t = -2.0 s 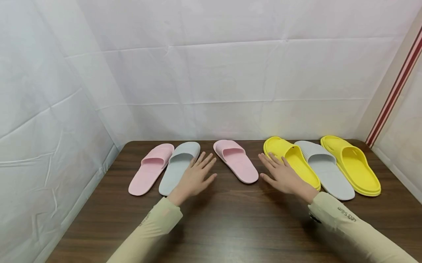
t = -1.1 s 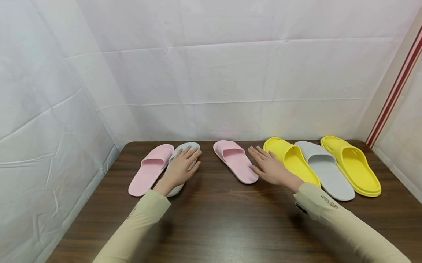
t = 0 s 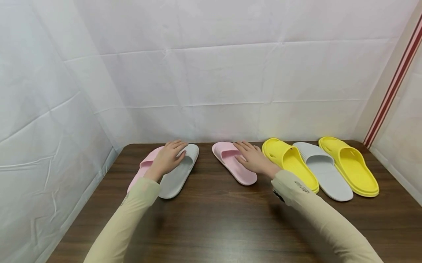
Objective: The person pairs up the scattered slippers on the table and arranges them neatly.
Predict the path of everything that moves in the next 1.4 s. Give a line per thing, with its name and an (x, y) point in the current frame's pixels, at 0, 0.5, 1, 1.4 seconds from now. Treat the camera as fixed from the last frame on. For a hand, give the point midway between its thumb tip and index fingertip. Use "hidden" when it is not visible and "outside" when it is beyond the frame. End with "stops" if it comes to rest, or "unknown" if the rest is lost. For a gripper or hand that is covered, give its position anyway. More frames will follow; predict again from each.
left hand: (185, 147) (178, 147) (170, 147) (162, 147)

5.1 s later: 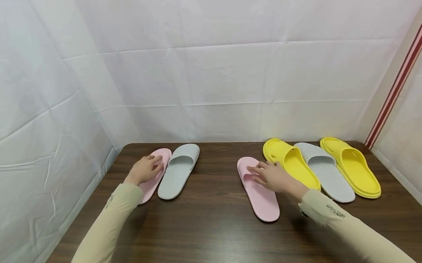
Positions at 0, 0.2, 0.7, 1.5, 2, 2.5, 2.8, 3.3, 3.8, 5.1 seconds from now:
pink slipper: (150, 177) (149, 179) (146, 186) (145, 197) (150, 206) (156, 218) (160, 223) (168, 229) (179, 235) (222, 235)
pink slipper: (258, 188) (260, 192) (264, 197) (265, 201) (265, 201) (266, 201) (266, 201) (266, 202) (266, 202) (269, 206)
left hand: (161, 160) (160, 161) (156, 166) (150, 176) (148, 187) (149, 199) (151, 206) (158, 216) (169, 223) (207, 226)
right hand: (244, 172) (246, 174) (249, 179) (252, 183) (253, 184) (253, 184) (253, 184) (252, 184) (252, 185) (255, 189)

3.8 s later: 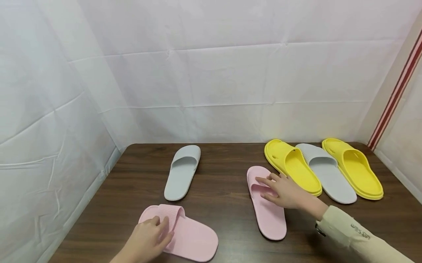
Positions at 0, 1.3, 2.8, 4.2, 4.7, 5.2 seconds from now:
pink slipper: (180, 233) (222, 234) (229, 219) (227, 209) stops
left hand: (170, 221) (208, 225) (216, 204) (220, 190) stops

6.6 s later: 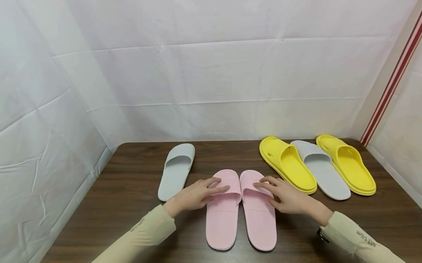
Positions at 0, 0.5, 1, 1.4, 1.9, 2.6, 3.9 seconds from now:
left hand: (217, 190) (216, 191) (214, 186) (210, 179) (202, 168) (193, 153) (187, 148)
right hand: (255, 189) (254, 189) (258, 188) (265, 182) (277, 174) (289, 160) (294, 146)

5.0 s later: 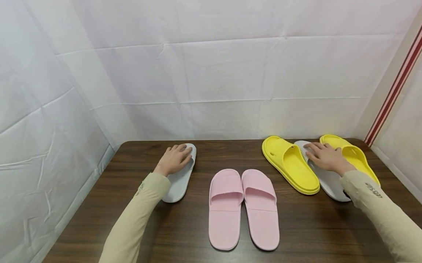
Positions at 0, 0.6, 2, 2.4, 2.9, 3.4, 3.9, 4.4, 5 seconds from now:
gray slipper: (179, 174) (179, 178) (177, 194) (175, 199) (171, 207) (168, 211) (166, 214) (165, 216) (161, 217)
gray slipper: (324, 172) (327, 175) (334, 191) (337, 198) (341, 206) (342, 211) (340, 211) (340, 208) (327, 203)
left hand: (189, 151) (189, 154) (188, 168) (187, 172) (184, 178) (183, 182) (181, 185) (180, 187) (176, 187)
right hand: (295, 149) (297, 151) (304, 164) (306, 170) (310, 177) (311, 180) (311, 181) (311, 178) (304, 170)

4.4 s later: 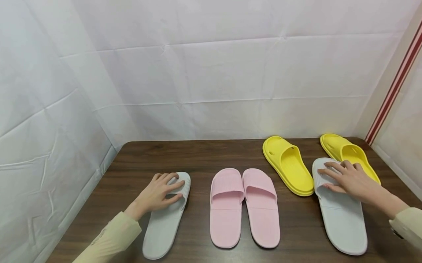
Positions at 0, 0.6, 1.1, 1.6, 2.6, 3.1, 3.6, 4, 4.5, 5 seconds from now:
gray slipper: (167, 215) (163, 216) (157, 217) (150, 217) (138, 213) (134, 208) stops
gray slipper: (340, 206) (328, 201) (297, 195) (264, 188) (220, 196) (197, 199) (192, 201) (193, 205) stops
left hand: (182, 186) (177, 187) (172, 186) (164, 186) (153, 182) (149, 179) (149, 178) (149, 178) (147, 177) (143, 183)
right hand: (312, 177) (304, 169) (277, 164) (248, 158) (207, 166) (187, 170) (183, 174) (184, 178) (188, 180) (189, 188)

